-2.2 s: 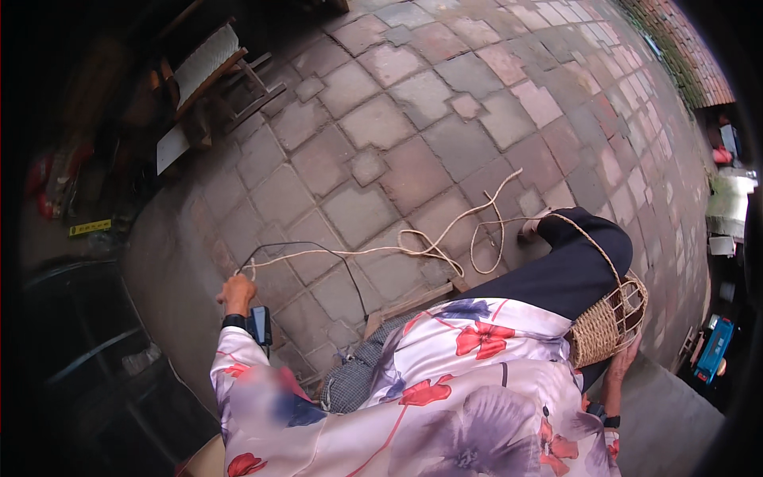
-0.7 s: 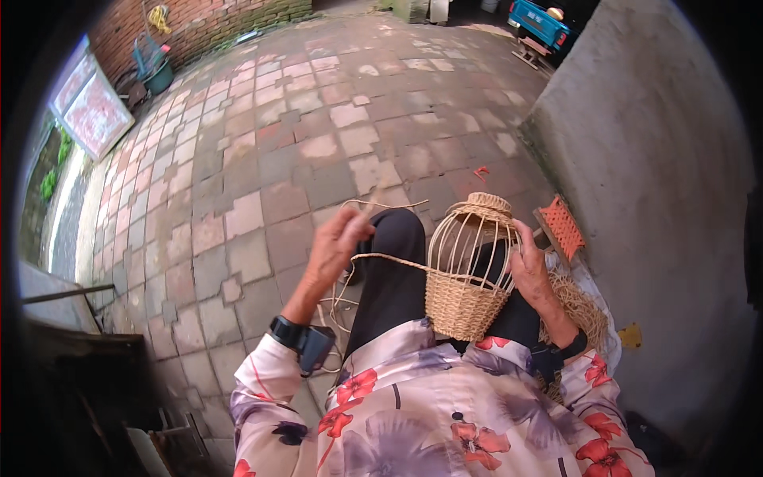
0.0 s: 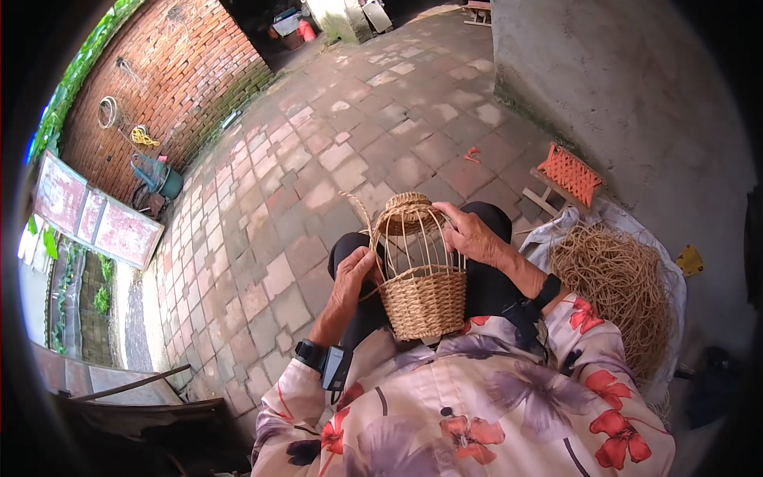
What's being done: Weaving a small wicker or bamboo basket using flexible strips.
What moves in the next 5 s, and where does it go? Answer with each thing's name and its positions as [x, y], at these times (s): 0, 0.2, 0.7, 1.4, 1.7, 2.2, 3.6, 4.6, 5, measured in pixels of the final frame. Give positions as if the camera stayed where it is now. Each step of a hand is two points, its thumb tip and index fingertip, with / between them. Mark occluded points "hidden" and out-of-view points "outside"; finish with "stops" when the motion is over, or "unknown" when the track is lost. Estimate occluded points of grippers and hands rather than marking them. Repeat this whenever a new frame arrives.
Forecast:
partly woven wicker basket: [418, 270] [419, 261] [422, 272] [439, 268] [480, 250] [488, 239] [411, 272] [423, 270] [424, 270]
long twisted straw strand: [368, 229] [368, 222] [375, 236] [287, 278] [290, 365] [384, 350] [360, 280] stops
left hand: [371, 252]/[377, 266] [376, 250]/[380, 264] [380, 271]/[381, 288] [299, 298]/[312, 304] [298, 369]/[309, 372] [399, 366]/[404, 369] [372, 308]/[369, 287] [389, 292]/[393, 288] [400, 282]/[402, 284]
right hand: [445, 230]/[433, 206] [449, 231]/[436, 200] [455, 260]/[450, 223] [470, 231]/[455, 205] [501, 216]/[489, 188] [507, 212]/[502, 183] [430, 289]/[420, 283] [427, 281]/[428, 277] [407, 290]/[407, 285]

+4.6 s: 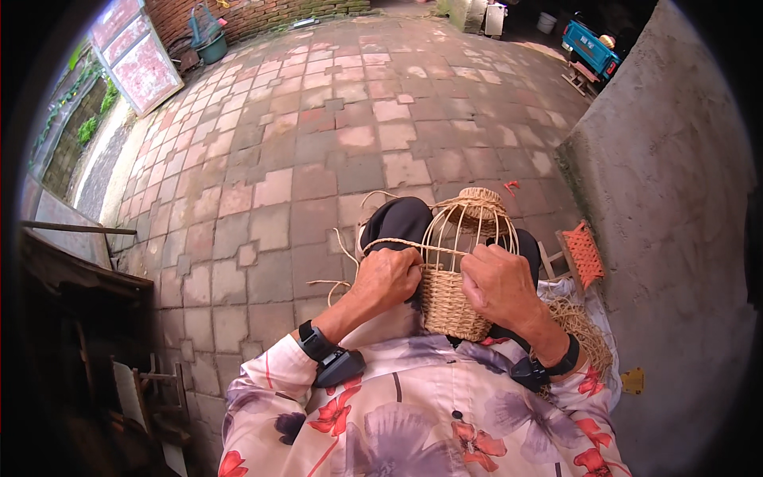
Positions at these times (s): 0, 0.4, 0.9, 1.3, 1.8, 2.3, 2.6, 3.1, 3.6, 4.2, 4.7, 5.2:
long twisted straw strand: [393, 241] [392, 244] [424, 246] [392, 241] [444, 247] [388, 239] [454, 230] [468, 244] [440, 232] stops
left hand: [412, 267]/[414, 265] [429, 263]/[430, 267] [418, 248]/[421, 240] [458, 266]/[457, 263] [432, 249]/[429, 251] [441, 261]/[439, 255] [439, 244]/[439, 237] [451, 240]/[449, 229] [450, 258]/[450, 255] [474, 273]/[481, 263] [472, 267]/[477, 256] [465, 264]/[467, 259]
right hand: [467, 278]/[472, 275] [447, 277]/[450, 272] [441, 255]/[448, 254] [472, 263]/[469, 256] [470, 256]/[476, 260] [464, 264]/[466, 259] [466, 260]/[470, 258] [507, 265]/[512, 263] [485, 265]/[486, 262] [495, 266]/[496, 268] [487, 271]/[493, 262] [491, 271]/[496, 264]

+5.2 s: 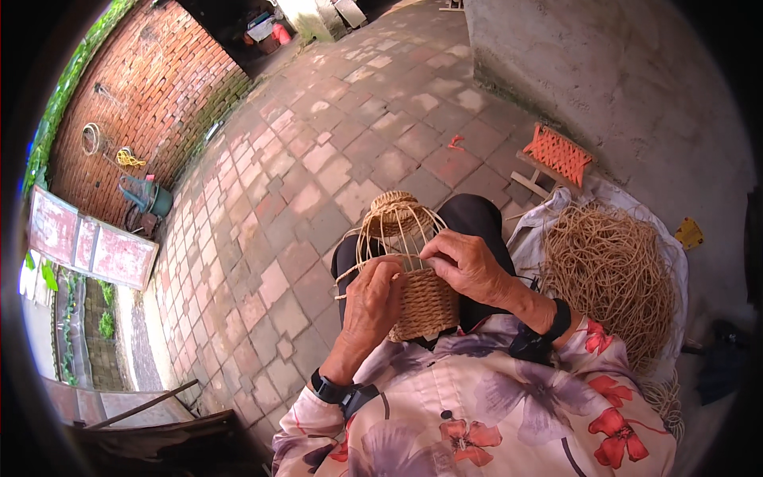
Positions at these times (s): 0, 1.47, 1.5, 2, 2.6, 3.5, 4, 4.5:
long twisted straw strand: [356, 266] [349, 270] [350, 270] [354, 268] [354, 270] [345, 282] [350, 274] [350, 274]
left hand: [400, 274]/[397, 270] [388, 288]/[392, 274] [388, 288]/[392, 274] [398, 281]/[397, 274] stops

